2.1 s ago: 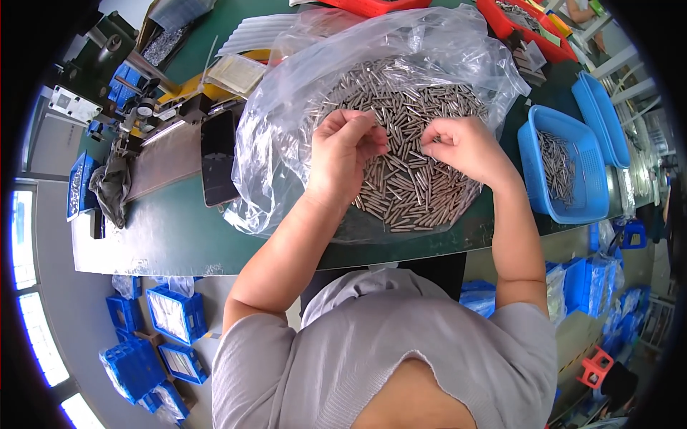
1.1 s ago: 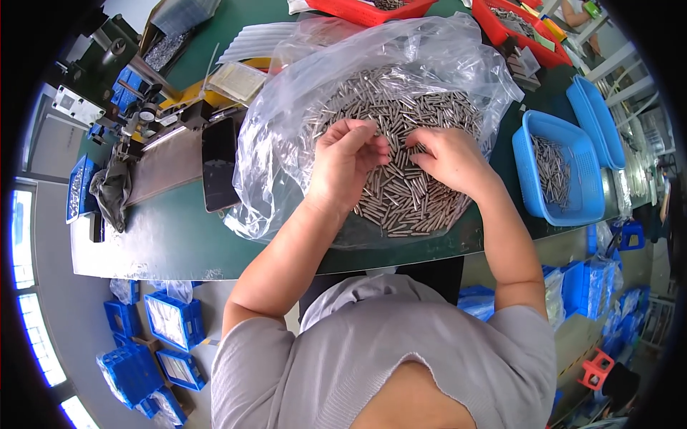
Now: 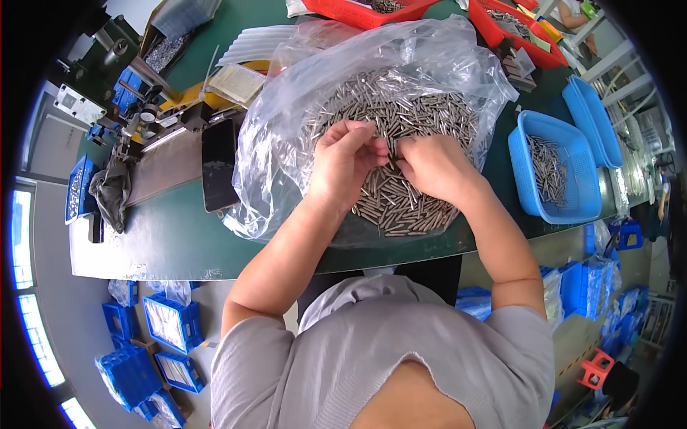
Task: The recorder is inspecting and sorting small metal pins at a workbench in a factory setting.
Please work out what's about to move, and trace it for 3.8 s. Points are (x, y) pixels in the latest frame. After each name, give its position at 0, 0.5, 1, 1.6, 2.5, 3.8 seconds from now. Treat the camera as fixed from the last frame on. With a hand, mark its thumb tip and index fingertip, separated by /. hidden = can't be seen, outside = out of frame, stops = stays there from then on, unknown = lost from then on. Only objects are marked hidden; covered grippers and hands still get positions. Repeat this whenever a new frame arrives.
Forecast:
small metal pin: hidden (407, 129) (398, 137) (391, 147) hidden hidden
left hand: (367, 125)/(370, 127) (381, 139)/(387, 141) (383, 140)/(388, 145) (380, 141)/(385, 145) (362, 128)/(366, 131) (378, 134)/(382, 137)
right hand: (408, 162)/(413, 157) (420, 123)/(412, 122) (410, 129)/(403, 125) (401, 148)/(400, 146) (497, 144)/(497, 132) (411, 139)/(407, 134)

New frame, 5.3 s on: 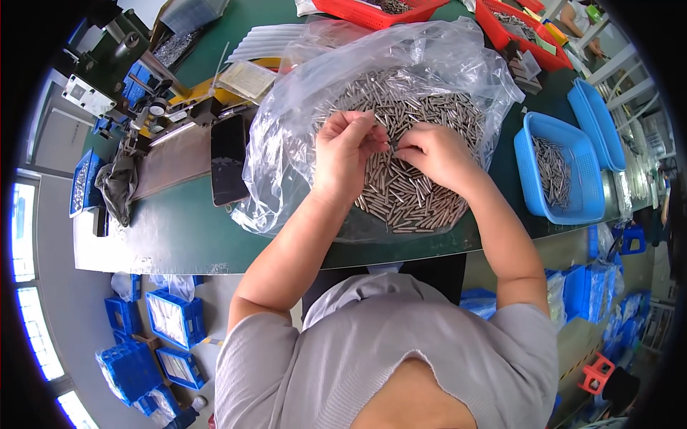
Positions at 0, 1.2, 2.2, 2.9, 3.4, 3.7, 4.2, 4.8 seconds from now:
left hand: (366, 115)/(368, 118) (384, 129)/(391, 133) (369, 119)/(372, 121) (385, 131)/(392, 135) (364, 117)/(367, 120) (367, 118)/(372, 120) unknown
right hand: (402, 151)/(406, 145) (405, 137)/(403, 135) (395, 157)/(400, 151) (401, 138)/(403, 138) (418, 140)/(414, 139) (410, 176)/(409, 165) (411, 138)/(411, 139) (380, 143)/(389, 139)

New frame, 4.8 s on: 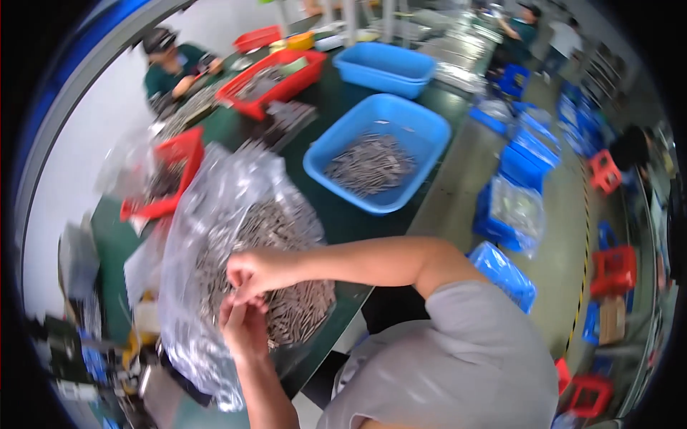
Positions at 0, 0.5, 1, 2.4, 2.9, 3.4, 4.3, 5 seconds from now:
small metal pin: hidden hidden hidden hidden hidden hidden (239, 257) (242, 283)
left hand: (237, 300)/(238, 294) (218, 294)/(223, 295) (216, 295)/(224, 295) (220, 296)/(227, 290) (211, 295)/(218, 294) (217, 286)/(218, 285) (227, 286)/(231, 284) (239, 288)/(244, 285)
right hand: (236, 301)/(242, 289) (234, 248)/(238, 249) (265, 297)/(264, 289) (227, 298)/(238, 286) (249, 269)/(250, 266) (264, 256)/(262, 255) (241, 260)/(251, 257) (242, 283)/(246, 280)

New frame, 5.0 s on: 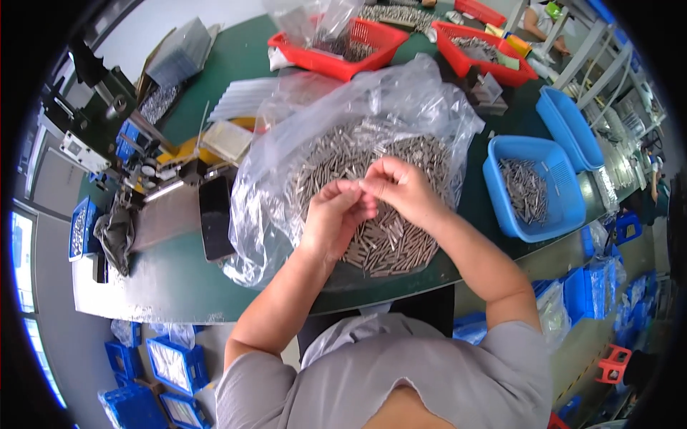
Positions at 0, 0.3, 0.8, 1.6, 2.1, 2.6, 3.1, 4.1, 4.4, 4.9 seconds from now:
left hand: (353, 186)/(360, 188) (350, 186)/(352, 190) (345, 174)/(344, 181) (340, 174)/(343, 177) (353, 183)/(358, 185) (348, 180)/(351, 181) (338, 171)/(340, 172) (348, 180)/(353, 182) (351, 181)/(357, 184) (354, 182)/(358, 184)
right hand: (365, 185)/(368, 186) (382, 164)/(383, 172) (380, 150)/(379, 157) (374, 175)/(378, 174) (374, 178)/(376, 179) (411, 142)/(411, 143) (508, 151)/(509, 138) (380, 178)/(376, 175) (375, 181)/(375, 178) (368, 178)/(370, 180)

